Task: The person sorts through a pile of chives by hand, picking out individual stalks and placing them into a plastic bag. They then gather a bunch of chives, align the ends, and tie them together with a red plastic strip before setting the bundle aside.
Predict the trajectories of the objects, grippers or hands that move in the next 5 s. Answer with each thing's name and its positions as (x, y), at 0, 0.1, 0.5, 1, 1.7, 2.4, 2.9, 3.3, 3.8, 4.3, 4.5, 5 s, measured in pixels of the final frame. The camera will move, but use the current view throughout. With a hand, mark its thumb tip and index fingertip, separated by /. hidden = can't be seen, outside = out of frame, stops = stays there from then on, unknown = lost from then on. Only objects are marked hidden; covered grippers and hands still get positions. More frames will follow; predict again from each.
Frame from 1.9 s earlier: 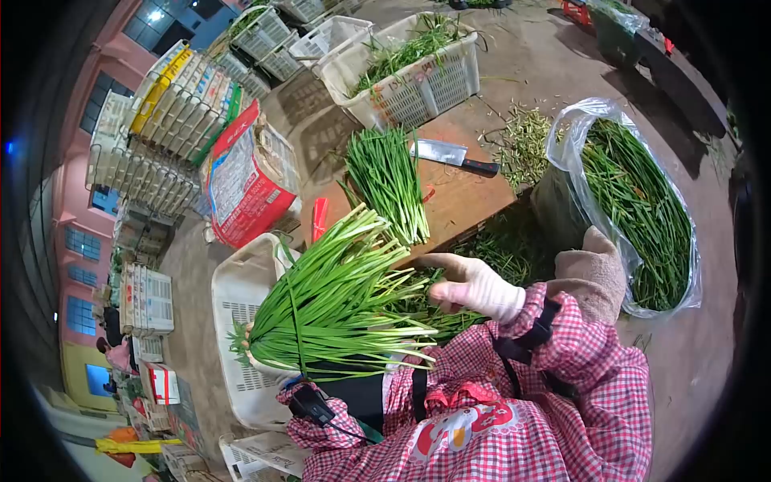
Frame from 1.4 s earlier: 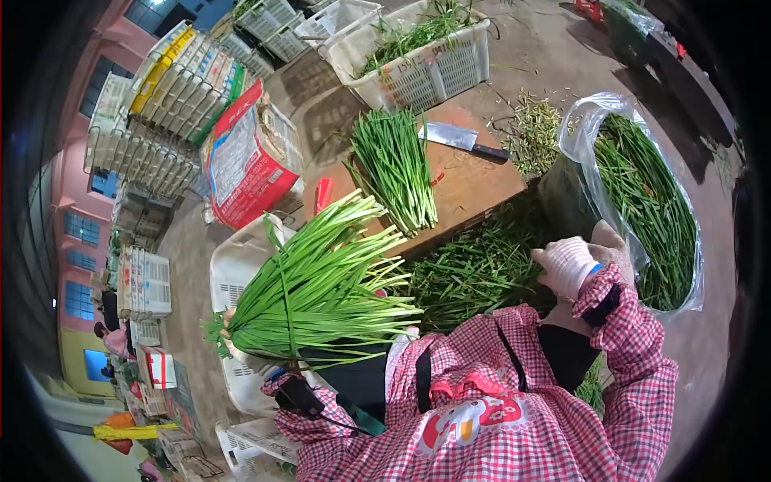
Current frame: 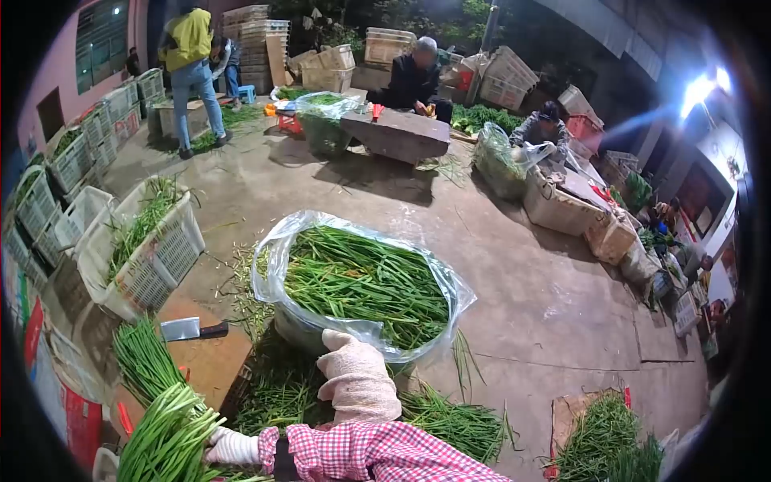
bunch of green chives: (166, 440) (167, 452) (179, 472) outside outside outside outside outside outside outside outside outside
right hand: (205, 459)/(202, 454) (201, 453)/(196, 451) (232, 444)/(224, 445) (257, 444)/(241, 423) outside (240, 445)/(226, 430) (217, 457)/(204, 452) (292, 449)/(291, 451) (224, 467)/(214, 459) (222, 472)/(218, 459) outside/(245, 476) (253, 471)/(255, 466)

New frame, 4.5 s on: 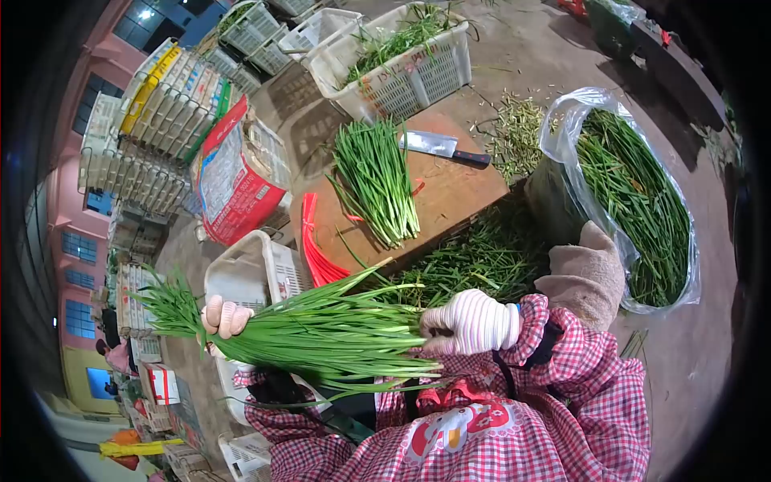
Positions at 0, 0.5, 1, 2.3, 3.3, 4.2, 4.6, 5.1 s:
bunch of green chives: (311, 334) (310, 340) (308, 340) (297, 356) (300, 375) (310, 395) (326, 414) (340, 422)
left hand: (204, 332)/(213, 328) (201, 348)/(210, 349) (204, 365)/(215, 355) (196, 364)/(201, 368) (184, 385)/(191, 391) (172, 419)/(187, 426) (175, 439)/(197, 454) outside
right hand: (427, 348)/(430, 331) (444, 329)/(445, 322) (433, 336)/(430, 342) (400, 336)/(398, 326) (414, 350)/(383, 309) (464, 326)/(455, 287) (401, 362)/(371, 310) (469, 324)/(456, 300)

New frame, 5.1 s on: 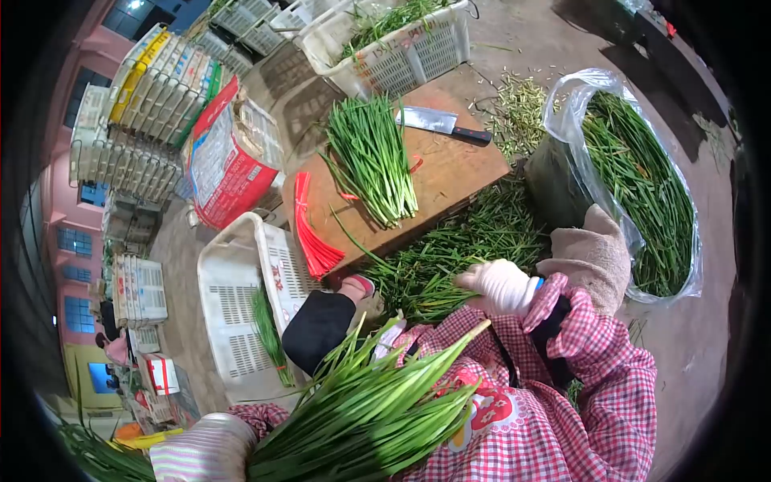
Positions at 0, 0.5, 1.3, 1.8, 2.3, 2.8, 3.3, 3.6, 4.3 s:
bunch of green chives: (337, 422) (285, 310) (248, 261) (267, 280) (275, 278) (277, 287) (279, 283) (288, 287) (278, 302)
left hand: outside (111, 282)/(112, 293) (135, 267)/(145, 259) (146, 274)/(159, 260) (163, 281)/(173, 273) (164, 287)/(175, 274) (166, 282)/(180, 265) (167, 275)/(179, 263) (163, 292)/(173, 282)
right hand: (472, 309)/(457, 283) (409, 347)/(385, 342) (416, 288)/(413, 257) (424, 344)/(428, 347) (416, 237)/(409, 225) (400, 249)/(392, 247) (395, 250)/(394, 253) (426, 265)/(427, 274) (420, 297)/(411, 251)

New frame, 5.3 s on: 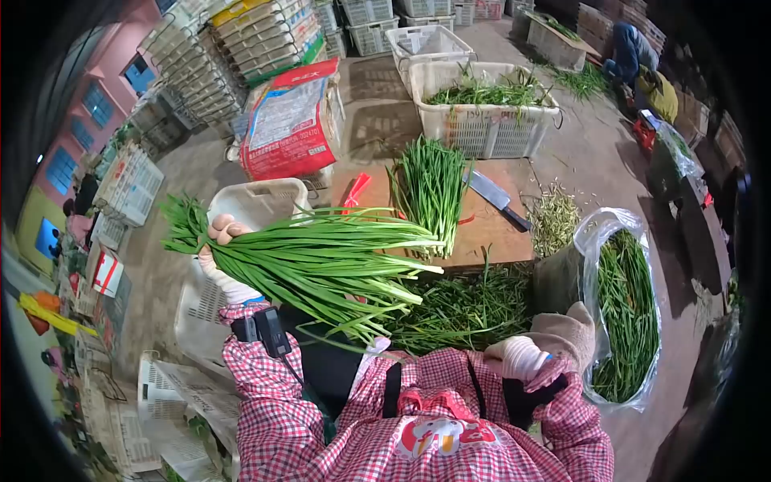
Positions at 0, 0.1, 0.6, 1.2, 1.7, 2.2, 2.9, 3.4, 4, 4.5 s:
bunch of green chives: (313, 265) (315, 264) (330, 261) (341, 259) (335, 260) (341, 265) (348, 288) (353, 284) stops
left hand: (204, 247)/(209, 235) (207, 245)/(212, 237) (209, 230)/(216, 222) (231, 223)/(231, 218) (237, 222)/(244, 215) (231, 228)/(231, 226) (231, 262)/(232, 238) (225, 255)/(229, 239) (251, 244)/(254, 241) (258, 247)/(258, 237)
right hand: (490, 365)/(485, 357) (500, 352)/(493, 337) (434, 329)/(424, 307) (470, 319)/(463, 311) (449, 301)/(442, 294) (499, 360)/(505, 350) (465, 388)/(463, 396) (476, 332)/(483, 308) (449, 314)/(456, 294) (443, 320)/(451, 312)

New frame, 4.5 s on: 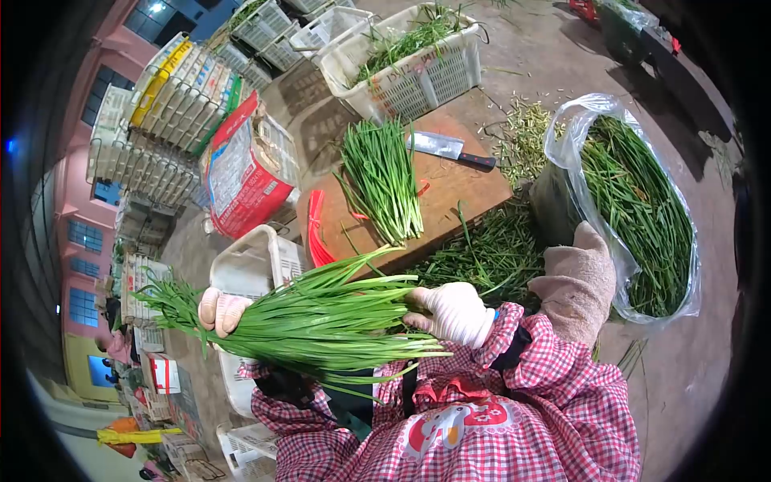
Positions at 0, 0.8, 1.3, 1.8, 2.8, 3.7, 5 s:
bunch of green chives: (307, 323) (304, 327) (297, 328) (301, 351) (324, 380) (313, 384) (236, 334)
left hand: (207, 332)/(205, 323) (197, 332)/(203, 321) (188, 341)/(199, 335) (187, 363)/(199, 356) (191, 397)/(201, 391) (187, 406)/(197, 399) (217, 306)/(223, 301)
right hand: (409, 319)/(419, 306) (440, 356)/(424, 354) (452, 324)/(446, 296) (425, 349)/(417, 351) (445, 328)/(434, 337) (474, 298)/(467, 276) (390, 409)/(333, 268)

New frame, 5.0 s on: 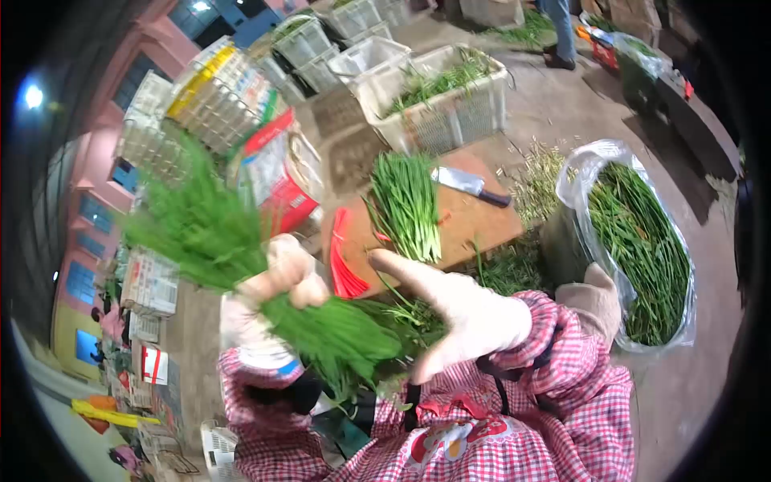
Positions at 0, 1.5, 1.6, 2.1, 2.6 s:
bunch of green chives: (283, 301) (327, 283) (316, 284) (302, 285) (298, 287)
left hand: (272, 273)/(277, 270) (234, 233)/(251, 225) (222, 236)/(239, 226) (212, 250)/(223, 238) (206, 262)/(212, 248)
right hand: (416, 380)/(385, 252) (484, 306)/(482, 319) (493, 304)/(491, 316) (418, 315)/(419, 295) (509, 327)/(508, 315)

